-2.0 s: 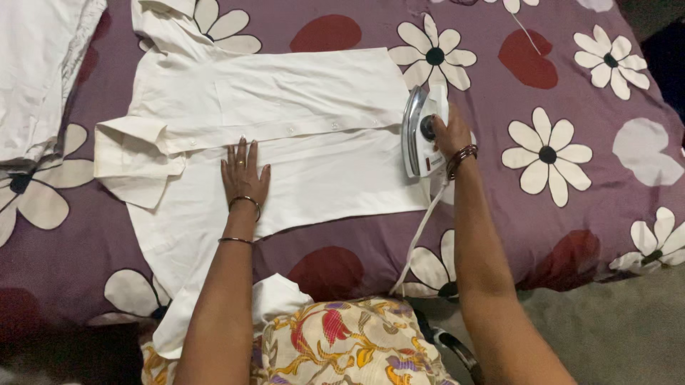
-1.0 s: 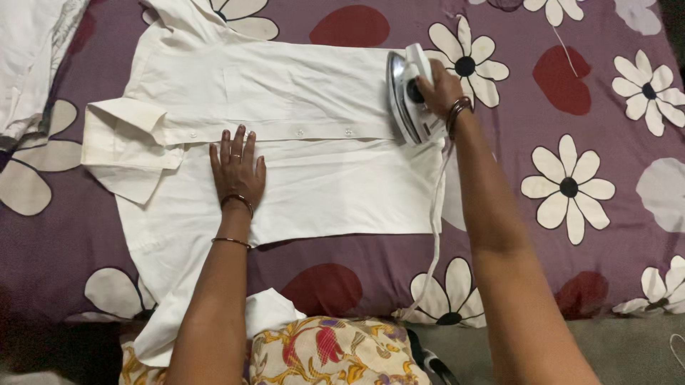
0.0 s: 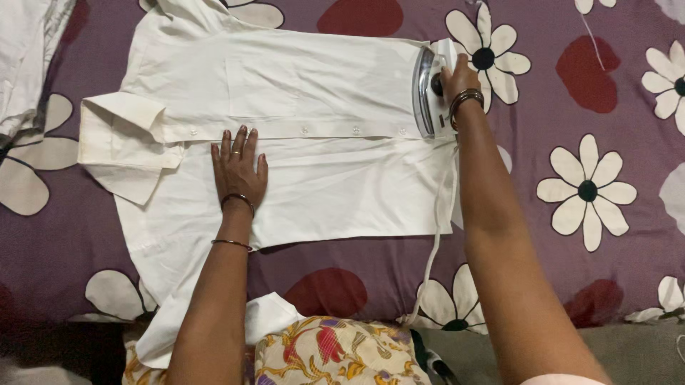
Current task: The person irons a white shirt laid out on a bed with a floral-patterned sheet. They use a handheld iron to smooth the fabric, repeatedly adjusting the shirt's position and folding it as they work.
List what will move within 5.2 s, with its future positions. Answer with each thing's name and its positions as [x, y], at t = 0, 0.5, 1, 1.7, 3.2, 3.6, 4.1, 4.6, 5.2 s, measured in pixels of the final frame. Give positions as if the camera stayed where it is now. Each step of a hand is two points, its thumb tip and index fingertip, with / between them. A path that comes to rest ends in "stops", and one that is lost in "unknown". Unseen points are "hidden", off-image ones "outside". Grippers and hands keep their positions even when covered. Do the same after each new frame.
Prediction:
white and chrome clothes iron: [436, 90] [425, 107] [380, 79] [364, 79] [254, 97] [254, 77] [246, 67] [186, 91] [186, 78]
left hand: [263, 158]/[253, 130] [262, 156]/[251, 129] [258, 159]/[248, 132] [253, 157]/[243, 130] [181, 182]/[169, 154] stops
right hand: [444, 70]/[460, 62] [432, 89]/[442, 84] [383, 56]/[396, 47] [367, 57]/[378, 48] [251, 78]/[265, 60] [248, 49]/[263, 34] [236, 38]/[246, 28] [173, 65]/[182, 51] [169, 49]/[179, 37]

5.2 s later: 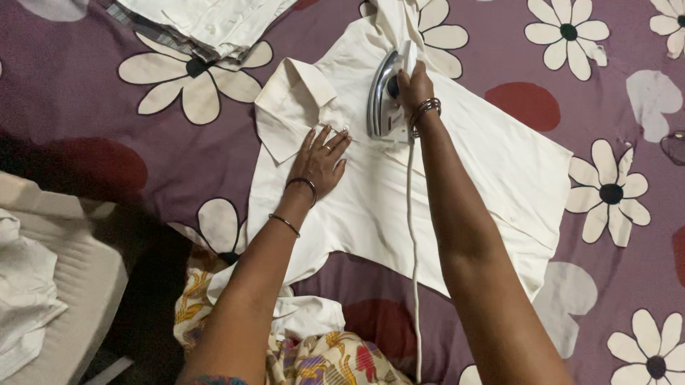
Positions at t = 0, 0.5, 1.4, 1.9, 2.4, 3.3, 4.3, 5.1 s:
white and chrome clothes iron: [391, 94] [363, 85] [371, 100] [353, 96] [345, 93] [322, 94] [380, 196] [466, 260]
left hand: [345, 162]/[349, 136] [346, 157]/[345, 135] [330, 176]/[325, 154] [324, 165]/[313, 139] [325, 153]/[324, 125] [297, 182]/[301, 183] [331, 180]/[335, 166] [387, 207]/[388, 180]
right hand: [400, 70]/[409, 65] [367, 64]/[376, 52] [379, 75]/[383, 75] [360, 68]/[368, 70] [350, 71]/[360, 58] [328, 73]/[331, 70] [383, 180]/[386, 163] [479, 246]/[489, 241]

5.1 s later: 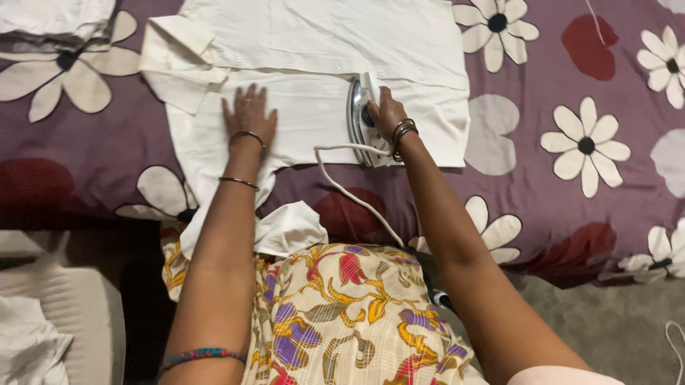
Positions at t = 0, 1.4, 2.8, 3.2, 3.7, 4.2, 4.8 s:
white and chrome clothes iron: [368, 120] [450, 143] [459, 139] [540, 96] [537, 113] [533, 118] [526, 100]
left hand: [275, 111]/[263, 85] [321, 128]/[312, 102] [316, 133]/[307, 106] [313, 132]/[304, 105] [313, 132]/[304, 105] [314, 138]/[305, 111] [265, 117]/[277, 111]
right hand: [369, 101]/[380, 91] [462, 124]/[472, 123] [472, 124]/[476, 127] [538, 108]/[559, 92] [518, 127]/[528, 122] [511, 125]/[534, 120] [441, 111]/[442, 105]

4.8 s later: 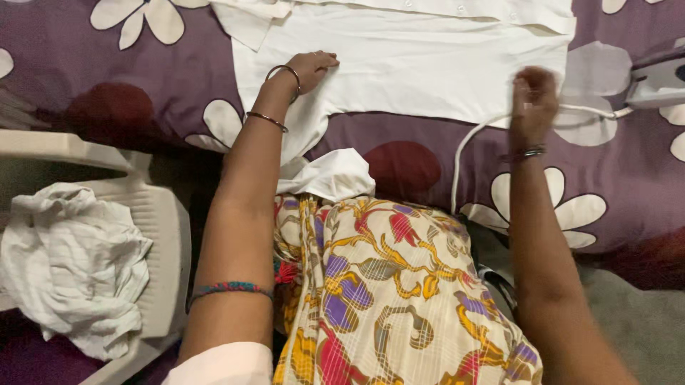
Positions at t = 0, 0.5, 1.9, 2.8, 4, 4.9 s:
white collared button-up shirt: [396, 48] [375, 43] [380, 19] [376, 22] [386, 26] [376, 33]
left hand: [322, 70]/[336, 64] [289, 84]/[304, 74] [274, 98]/[271, 93] [263, 51]/[263, 36] [292, 113]/[297, 114] [234, 59]/[232, 52]
right hand: [522, 82]/[525, 74] [346, 144]/[339, 137] [475, 11]/[480, 12] [515, 105]/[526, 106] [522, 100]/[537, 101] [513, 85]/[538, 65]

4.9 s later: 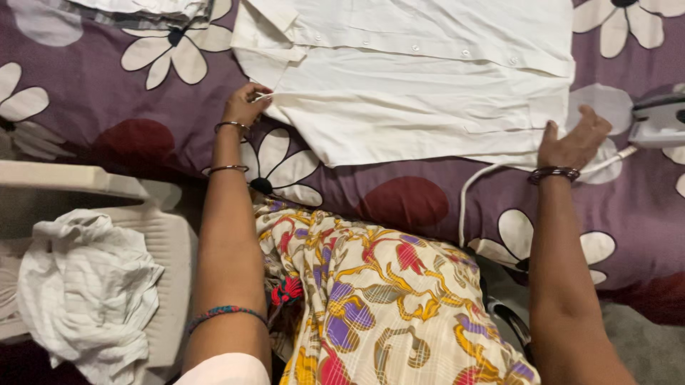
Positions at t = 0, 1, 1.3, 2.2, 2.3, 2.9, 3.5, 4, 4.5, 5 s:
white and chrome clothes iron: [660, 120] [660, 120] [660, 120] [660, 120] [660, 120] [660, 120] outside [651, 139] [552, 148] [557, 153]
left hand: [269, 99]/[268, 93] [265, 83]/[262, 75] [330, 92]/[327, 79] [330, 117]/[322, 91] [328, 116]/[319, 90] [401, 142]/[403, 112] [404, 144]/[406, 116] stops
right hand: [551, 127]/[579, 109] [323, 173]/[319, 163] [395, 126]/[407, 101] [485, 178]/[492, 153] [488, 193]/[493, 169] [559, 179]/[564, 169] [667, 137]/outside outside/[683, 134] [560, 141]/[580, 118] [571, 137]/[593, 130]

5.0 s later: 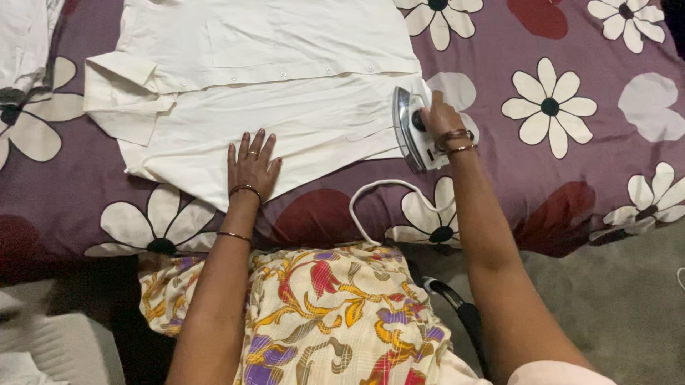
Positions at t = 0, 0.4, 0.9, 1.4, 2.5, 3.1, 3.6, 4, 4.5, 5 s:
white and chrome clothes iron: [418, 126] [413, 127] [363, 119] [368, 126] [281, 145] [246, 148] [211, 153] [204, 156] [198, 165] [173, 180]
white collared button-up shirt: [262, 86] [262, 86] [262, 86] [262, 86] [262, 86] [262, 86] [271, 78] [271, 81] [276, 77] [261, 87]
left hand: [280, 159]/[273, 135] [279, 157]/[272, 132] [276, 156]/[269, 130] [247, 152]/[234, 128] [177, 142]/[169, 141] [173, 147]/[159, 142] [144, 148]/[136, 150] [144, 151]/[139, 147] [139, 149]/[132, 140] [113, 138]/[111, 132]
right hand: [423, 110]/[437, 100] [415, 110]/[427, 92] [366, 102]/[371, 82] [373, 109]/[378, 87] [285, 132]/[276, 110] [252, 137]/[241, 116] [219, 143]/[204, 121] [209, 145]/[195, 124] [197, 153]/[188, 134] [168, 171]/[166, 152]

